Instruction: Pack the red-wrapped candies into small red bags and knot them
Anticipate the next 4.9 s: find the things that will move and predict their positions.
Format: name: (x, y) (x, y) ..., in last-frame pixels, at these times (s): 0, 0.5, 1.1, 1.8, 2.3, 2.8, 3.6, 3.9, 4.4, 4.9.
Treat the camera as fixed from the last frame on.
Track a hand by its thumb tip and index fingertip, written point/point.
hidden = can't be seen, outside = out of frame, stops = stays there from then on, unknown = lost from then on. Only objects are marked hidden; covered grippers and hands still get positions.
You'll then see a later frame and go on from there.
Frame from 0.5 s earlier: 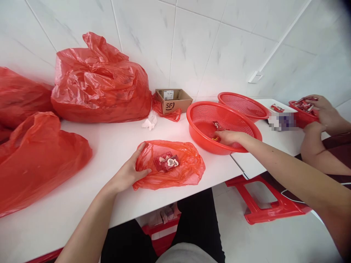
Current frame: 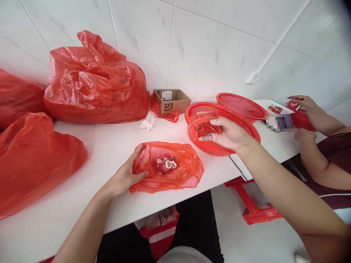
red candy packet with yellow print: (205, 129) (162, 158) (157, 164) stops
red candy packet with white flower pattern: (216, 128) (216, 128) (216, 128) (216, 130) (210, 123) (177, 154) (181, 169) stops
dark red candy packet with white label: hidden (223, 135) (223, 135) (223, 135) (223, 135) (223, 135) (204, 125) (199, 127) (174, 152) (170, 164)
left hand: (149, 169)/(141, 144) (148, 170)/(142, 144) (147, 169)/(143, 144) (148, 166)/(143, 143) (149, 167)/(143, 143) (148, 167)/(142, 143) (147, 166)/(142, 143) (147, 167)/(142, 143) (148, 168)/(142, 143) (144, 175)/(142, 154)
right hand: (206, 122)/(199, 121) (170, 163)/(156, 154) (165, 156)/(158, 144) (215, 140)/(213, 133) (206, 128)/(205, 125) (181, 154)/(172, 145) (206, 132)/(202, 128) (200, 132)/(203, 130) (182, 154)/(177, 155) (199, 168)/(196, 164)

